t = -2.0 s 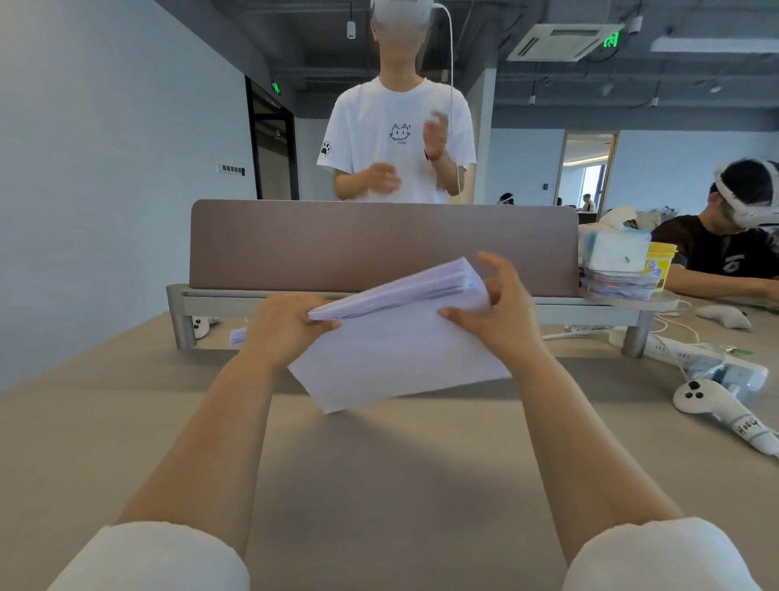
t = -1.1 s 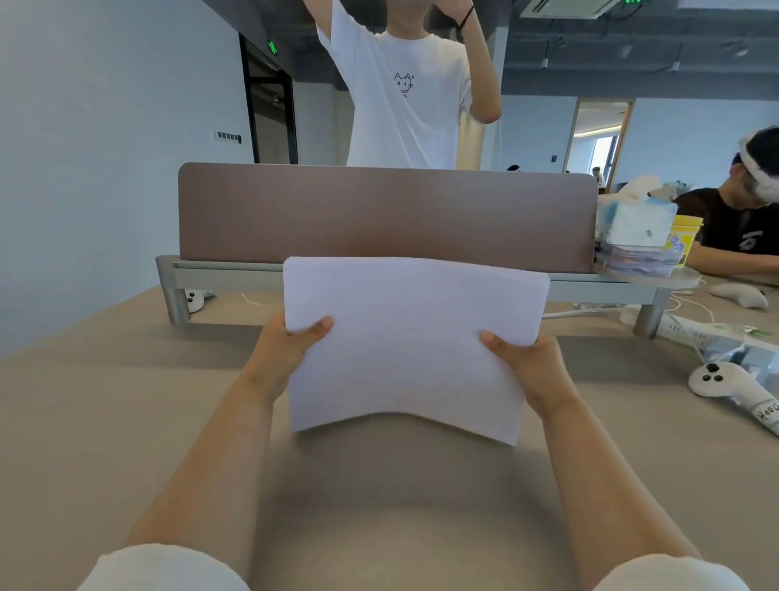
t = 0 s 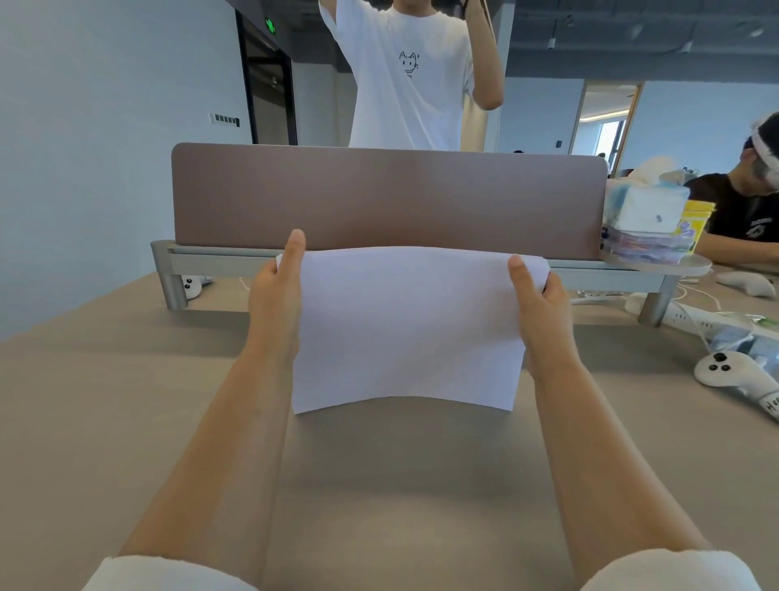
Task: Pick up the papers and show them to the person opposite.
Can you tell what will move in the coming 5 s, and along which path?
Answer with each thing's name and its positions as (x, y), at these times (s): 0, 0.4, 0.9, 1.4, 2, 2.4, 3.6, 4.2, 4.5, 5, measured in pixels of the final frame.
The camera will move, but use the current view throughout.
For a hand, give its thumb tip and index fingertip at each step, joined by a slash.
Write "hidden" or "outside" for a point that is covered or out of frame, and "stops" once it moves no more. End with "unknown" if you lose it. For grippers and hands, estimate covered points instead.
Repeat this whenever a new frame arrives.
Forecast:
left hand: (298, 226)/(308, 269) (303, 235)/(294, 265) (289, 248)/(311, 255) (338, 310)/(329, 299) (313, 276)/(324, 281) (308, 255)/(313, 271) (270, 231)/(307, 247) (265, 296)/(294, 304) (264, 294)/(307, 299) (338, 332)/(338, 310)
right hand: (513, 255)/(510, 271) (511, 240)/(517, 260) (528, 252)/(505, 248) (482, 302)/(488, 292) (472, 312)/(481, 303) (479, 301)/(488, 296) (513, 240)/(502, 267) (467, 331)/(479, 320) (464, 323)/(480, 320) (468, 332)/(481, 321)

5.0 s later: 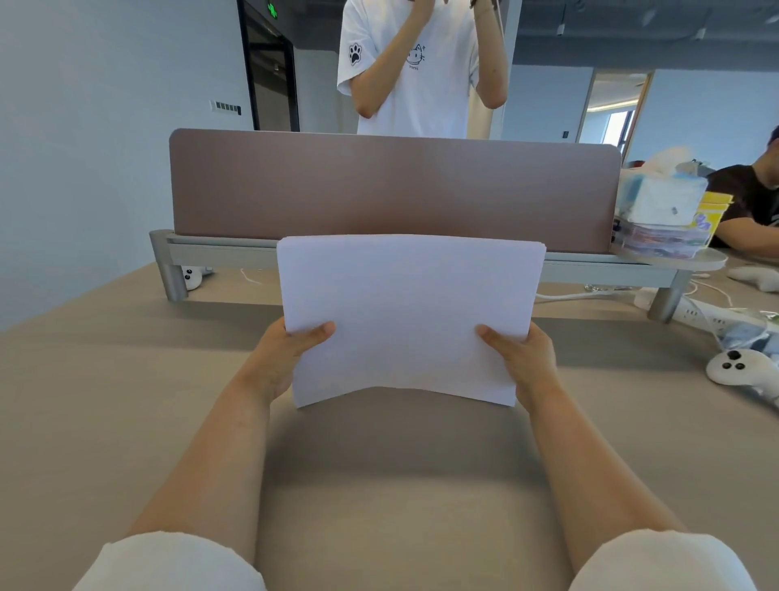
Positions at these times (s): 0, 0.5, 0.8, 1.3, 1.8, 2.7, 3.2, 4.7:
stack of white paper: (409, 317) (403, 317) (403, 319) (401, 330) (382, 242) (422, 290) stops
left hand: (341, 327)/(341, 304) (345, 335)/(340, 318) (339, 333)/(341, 317) (338, 336)/(340, 318) (295, 245)/(208, 236) (378, 272)/(363, 263) (333, 200)/(365, 214) (326, 145)/(353, 146)
right hand: (475, 327)/(489, 315) (409, 252)/(430, 197) (382, 281)/(381, 213) (392, 303)/(403, 272) (418, 234)/(427, 232) (462, 276)/(470, 264) (484, 245)/(489, 249) (532, 141)/(510, 161)

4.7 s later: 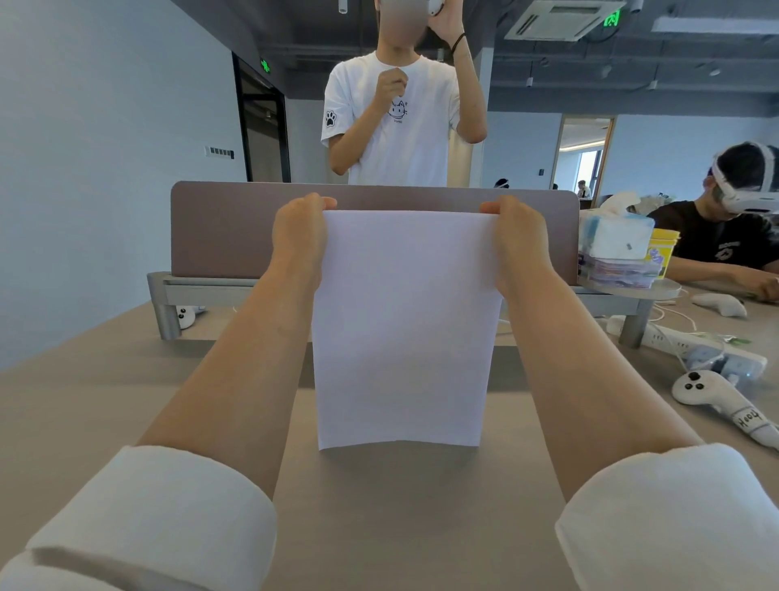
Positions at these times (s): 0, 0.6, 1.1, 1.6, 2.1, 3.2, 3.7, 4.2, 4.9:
stack of white paper: (404, 329) (410, 327) (411, 324) (410, 322) (408, 322) (400, 333) (389, 324) (406, 358) (406, 357)
left hand: (316, 201)/(339, 201) (371, 305)/(363, 297) (381, 340)/(376, 318) (383, 357)/(373, 339) (373, 357)/(372, 345) (369, 355)/(366, 343) (283, 319)/(279, 318) (325, 331)/(328, 326) (333, 325)/(324, 316)
right hand: (491, 196)/(474, 211) (439, 326)/(446, 314) (436, 340)/(447, 327) (436, 352)/(446, 341) (449, 271)/(491, 235) (399, 268)/(399, 258) (455, 291)/(458, 288) (476, 348)/(481, 340) (475, 330)/(488, 327)

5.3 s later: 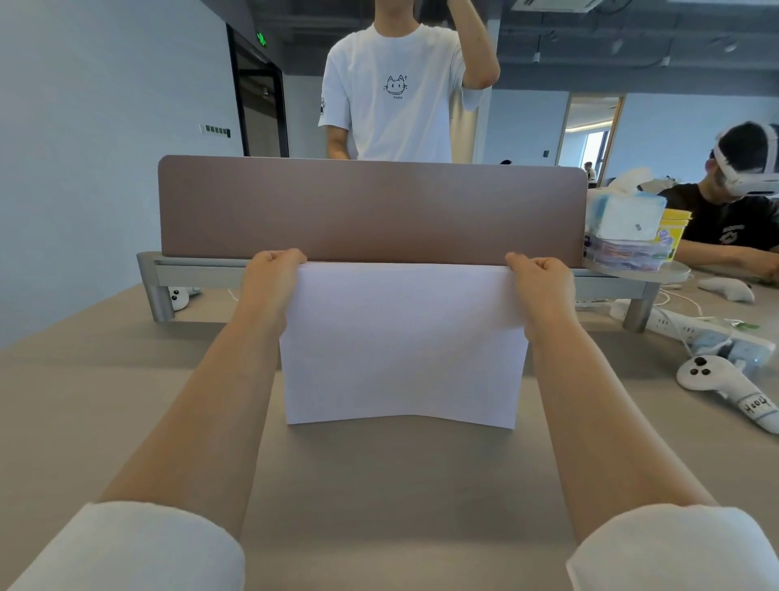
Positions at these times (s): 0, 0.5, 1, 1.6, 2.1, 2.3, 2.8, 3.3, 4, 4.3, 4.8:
stack of white paper: (403, 342) (403, 345) (404, 344) (404, 345) (410, 345) (410, 346) (404, 347) (403, 352) (419, 279) (430, 293) (423, 306)
left hand: (301, 250)/(302, 256) (287, 259)/(308, 252) (282, 261)/(303, 253) (339, 313)/(325, 297) (345, 322)/(335, 299) (341, 349)/(339, 321) (341, 348)/(340, 322) (342, 354)/(339, 324) (337, 282)/(343, 271) (360, 305)/(369, 287) (382, 318)/(375, 304)
right hand: (512, 249)/(519, 268) (531, 271)/(501, 265) (537, 272)/(510, 268) (472, 332)/(476, 316) (478, 328)/(490, 318) (475, 328)/(488, 317) (345, 283)/(374, 242) (395, 324)/(399, 289) (465, 274)/(466, 272) (475, 299)/(479, 296) (466, 313)/(474, 298)

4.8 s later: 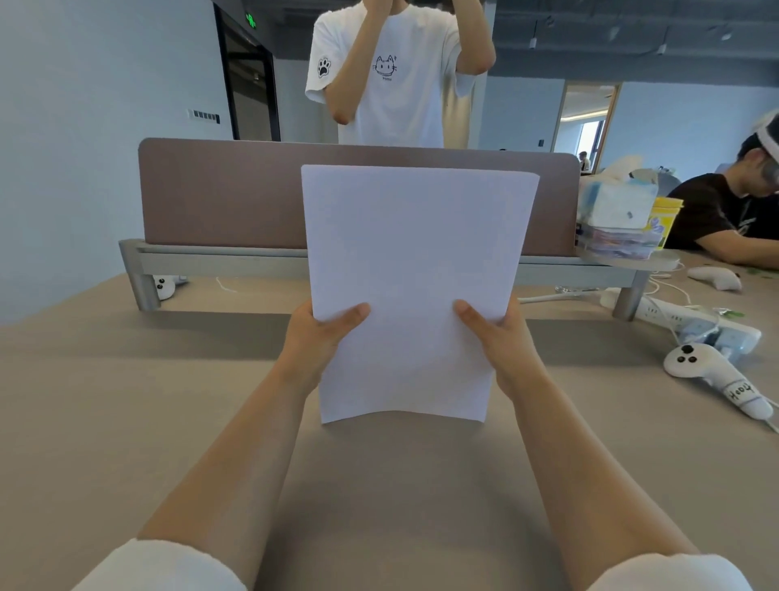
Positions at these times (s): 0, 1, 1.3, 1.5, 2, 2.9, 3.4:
stack of white paper: (411, 294) (361, 286) (206, 345) (126, 377) (100, 369) (91, 363) (89, 362)
left hand: (369, 306)/(362, 292) (324, 320)/(321, 317) (161, 351)/(159, 359) (81, 380)/(60, 393) (63, 365)/(22, 367) (59, 328)/(31, 345) (36, 332)/(31, 345)
right hand: (454, 301)/(463, 285) (408, 303)/(417, 299) (268, 341)/(266, 335) (190, 368)/(195, 371) (158, 358)/(149, 358) (139, 335)/(145, 340) (134, 337)/(148, 339)

